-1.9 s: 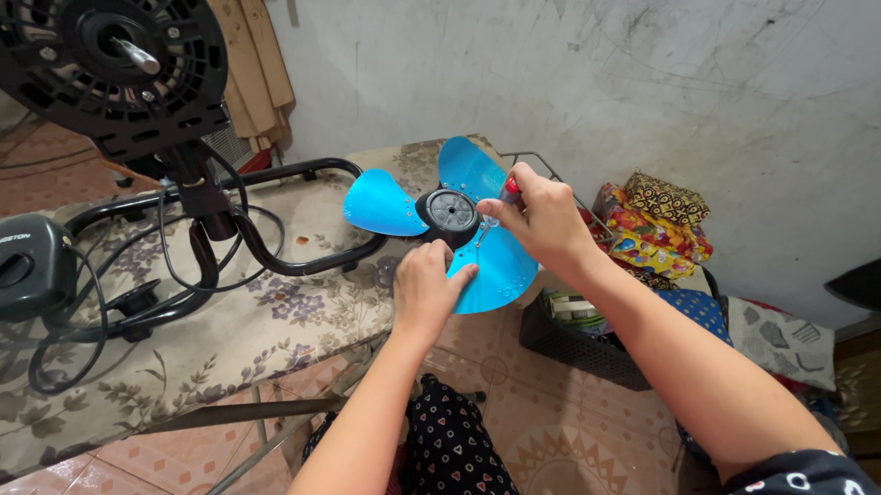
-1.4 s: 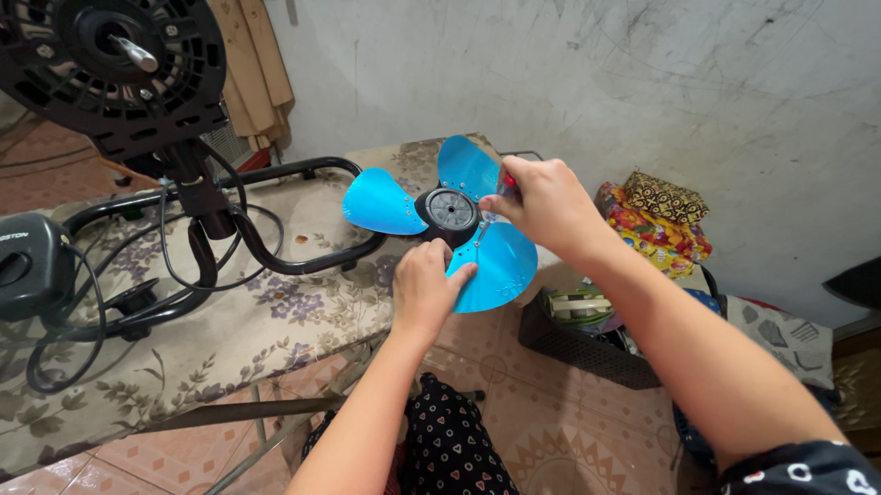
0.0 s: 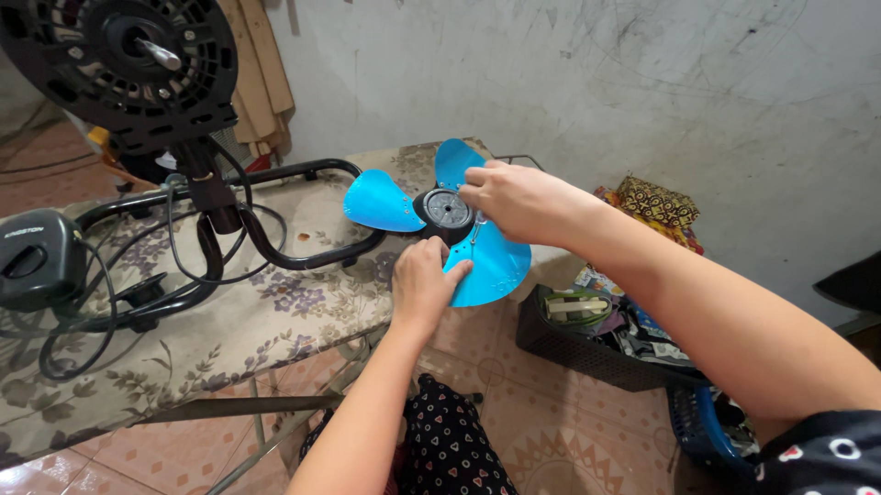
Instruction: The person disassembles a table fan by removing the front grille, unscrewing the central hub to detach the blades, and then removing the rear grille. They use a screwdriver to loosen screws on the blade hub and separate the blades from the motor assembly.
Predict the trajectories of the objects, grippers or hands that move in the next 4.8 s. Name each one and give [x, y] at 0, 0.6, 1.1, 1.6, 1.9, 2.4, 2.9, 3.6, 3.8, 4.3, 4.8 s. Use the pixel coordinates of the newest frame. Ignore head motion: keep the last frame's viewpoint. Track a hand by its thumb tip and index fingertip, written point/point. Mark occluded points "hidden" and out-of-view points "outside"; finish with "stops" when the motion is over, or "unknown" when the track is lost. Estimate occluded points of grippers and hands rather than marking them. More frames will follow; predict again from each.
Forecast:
red-capped screwdriver: [482, 217] [480, 220] [479, 222] [488, 220] [541, 209] [507, 226] [534, 190] [502, 192] [497, 194] [487, 203] [491, 205]
left hand: [469, 265]/[443, 258] [468, 265]/[443, 260] [468, 265]/[443, 260] [471, 253]/[463, 228] [468, 238]/[468, 235] [381, 265]/[380, 258] [487, 277]/[481, 243] [503, 284]/[493, 245] stops
right hand: [491, 220]/[477, 209] [490, 216]/[482, 209] [484, 217]/[484, 211] [505, 216]/[501, 212] [542, 215]/[543, 204] [506, 236]/[507, 220] [540, 185]/[546, 173] [496, 178]/[510, 170] [490, 190]/[499, 175] [478, 183]/[497, 176] [505, 202]/[500, 202]

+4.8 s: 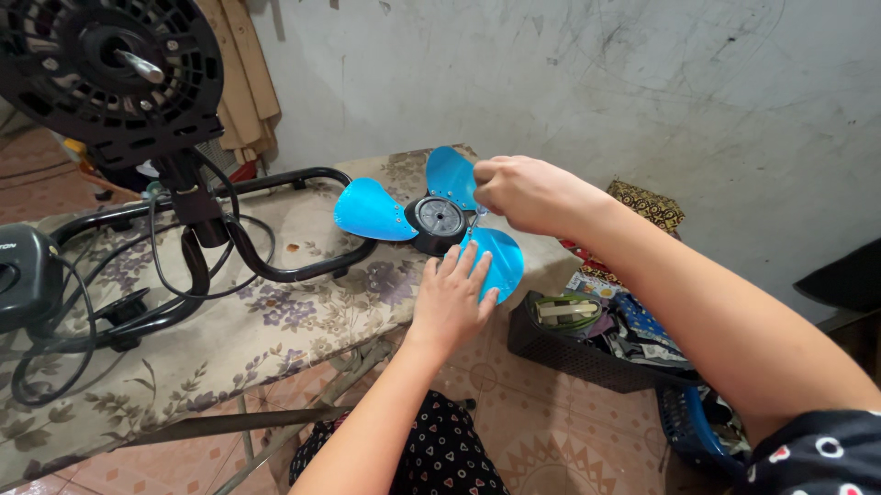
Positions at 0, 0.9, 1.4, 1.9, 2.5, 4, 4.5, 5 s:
red-capped screwdriver: [480, 210] [492, 209] [525, 204] [518, 227] [381, 132] [489, 166] [493, 199] [546, 212]
blue fan blade: [493, 264] [494, 264] [481, 273] [482, 268] [337, 183] [289, 224] stops
blue fan blade: [370, 212] [370, 212] [370, 212] [370, 212] [370, 212] [416, 263] [452, 275] [445, 247]
black fan hub with blue blade: [438, 219] [438, 219] [429, 211] [429, 219] [429, 219] [454, 220] [457, 221] [451, 198]
left hand: [494, 290]/[485, 251] [484, 271]/[477, 241] [458, 230]/[460, 231] [403, 251]/[399, 249] [373, 287]/[371, 268] [463, 289]/[466, 273] [457, 319]/[431, 283] [462, 282]/[458, 253]
right hand: [495, 207]/[490, 207] [504, 206]/[513, 199] [534, 209]/[538, 204] [507, 241]/[506, 246] [371, 158]/[374, 157] [480, 192]/[490, 178] [498, 188]/[497, 183] [534, 204]/[538, 215]

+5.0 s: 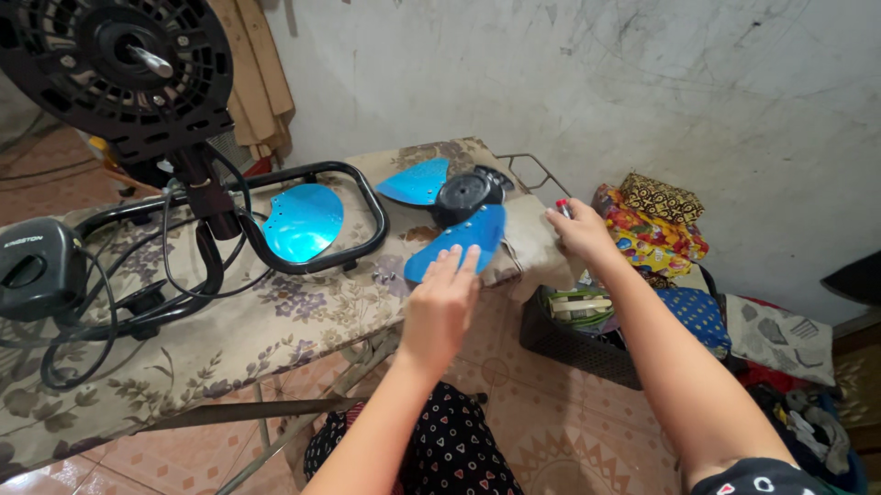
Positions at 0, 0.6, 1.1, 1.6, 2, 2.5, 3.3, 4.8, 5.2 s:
red-capped screwdriver: [563, 210] [513, 198] [489, 206] [479, 210] [477, 209] [476, 213] [491, 216] [532, 223] [526, 209]
blue fan blade: [458, 246] [498, 262] [496, 262] [496, 261] [496, 261] [495, 262] [494, 264] [480, 262] [482, 260]
black fan hub with blue blade: [465, 197] [481, 206] stops
left hand: [476, 281]/[472, 252] [496, 300]/[502, 270] [486, 298]/[501, 271] [487, 298]/[498, 269] [488, 298]/[498, 268] [485, 298]/[496, 269] [486, 298]/[497, 269] [409, 240]/[410, 236] [407, 253]/[400, 239]
right hand: [551, 202]/[555, 213] [517, 183]/[523, 162] [487, 193]/[497, 173] [480, 196]/[496, 185] [466, 182]/[503, 185] [491, 202]/[475, 198] [496, 207]/[501, 206] [511, 246]/[523, 238] [537, 213]/[536, 218]

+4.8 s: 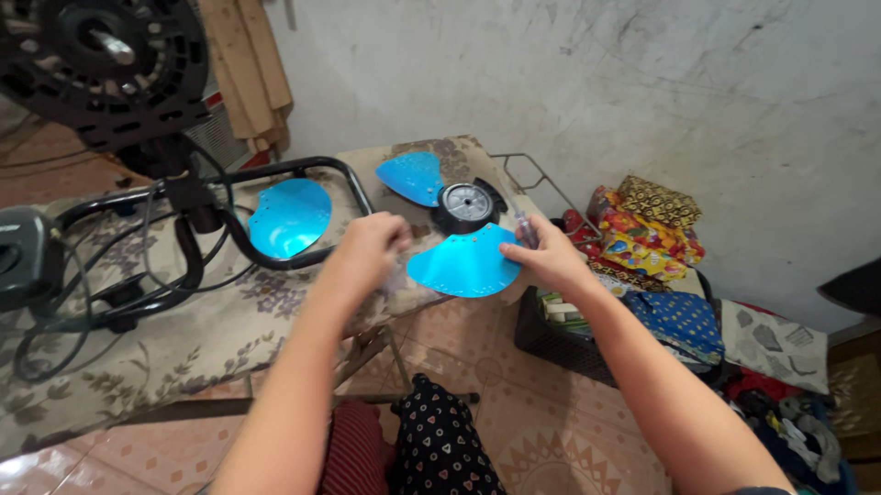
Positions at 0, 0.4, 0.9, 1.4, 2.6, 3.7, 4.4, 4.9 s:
red-capped screwdriver: [522, 223] [516, 209] [520, 205] [507, 208] [499, 219] [506, 222] [494, 221] [485, 229]
blue fan blade: [468, 263] [470, 260] [492, 266] stops
left hand: [397, 239]/[398, 236] [393, 253]/[387, 238] [487, 275]/[451, 244] stops
right hand: [500, 246]/[512, 238] [526, 213]/[526, 218] [524, 189]/[523, 184] [510, 191]/[514, 188] [494, 209]/[531, 209] [505, 222]/[528, 215] [510, 219]/[518, 211] [495, 222]/[492, 219]

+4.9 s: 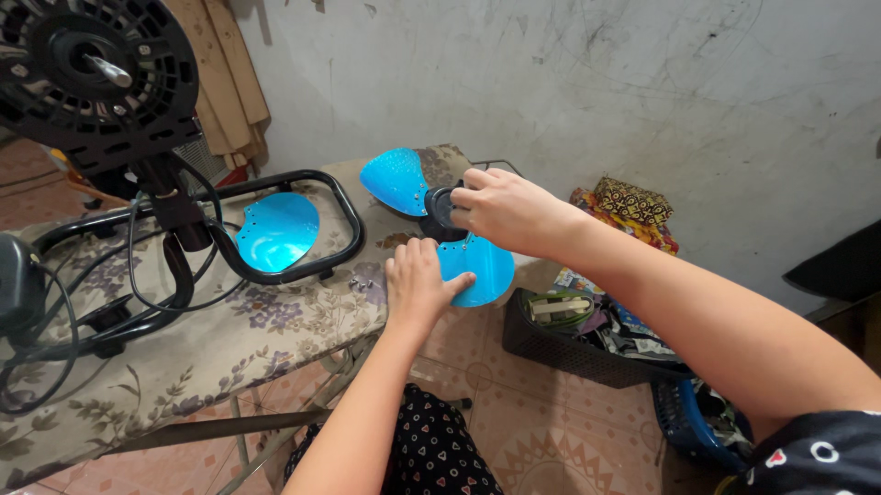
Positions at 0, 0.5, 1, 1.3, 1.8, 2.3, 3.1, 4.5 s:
red-capped screwdriver: [469, 234] [476, 229] [532, 205] [515, 230] [512, 222] [507, 239] [489, 208] [480, 212]
left hand: [471, 280]/[434, 251] [472, 280]/[434, 251] [464, 252]/[460, 235] [449, 234]/[450, 235] [371, 261]/[366, 246] [446, 275]/[427, 253] [448, 276]/[448, 255] [448, 277]/[449, 254]
right hand: [479, 226]/[475, 223] [483, 218]/[483, 215] [526, 220]/[531, 206] [503, 237]/[506, 248] [498, 238]/[501, 243] [503, 251]/[507, 242] [492, 191]/[499, 188] [495, 203]/[486, 195]

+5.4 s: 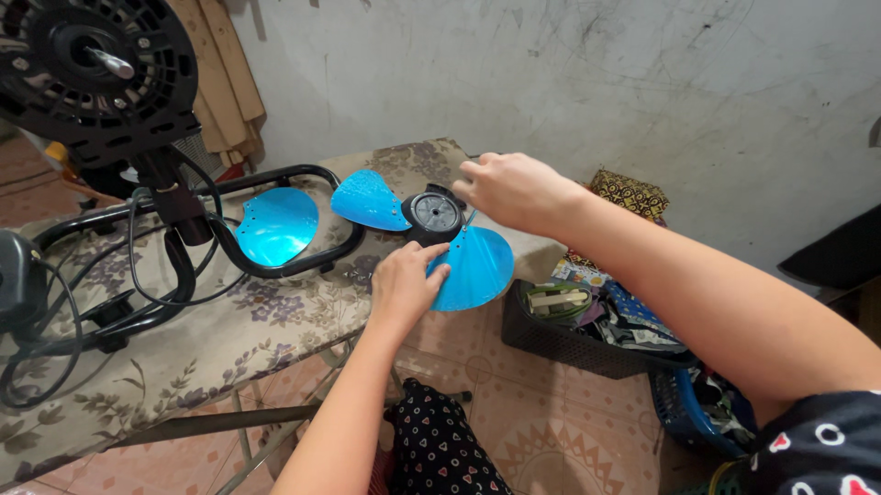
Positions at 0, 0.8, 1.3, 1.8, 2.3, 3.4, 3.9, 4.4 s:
red-capped screwdriver: [472, 209] [477, 208] [516, 214] [512, 233] [513, 224] [378, 217] [379, 140] [343, 167]
blue fan blade: [472, 268] [470, 267] [470, 268] [472, 271] [469, 267] [367, 290] [311, 187] [249, 223]
black fan hub with blue blade: [435, 213] [433, 212] [428, 210] [423, 208] [427, 202] hidden [407, 219] [407, 219]
left hand: [448, 268]/[447, 247] [448, 267]/[447, 245] [454, 252]/[452, 232] [452, 231]/[453, 230] [451, 219]/[446, 216] [336, 241]/[327, 249] [323, 282]/[318, 281] [334, 290]/[314, 292]
right hand: [484, 203]/[480, 195] [490, 203]/[495, 199] [508, 221]/[514, 213] [495, 244]/[494, 251] [491, 235]/[490, 239] [371, 235]/[393, 229] [361, 153]/[366, 156] [332, 197]/[349, 179]

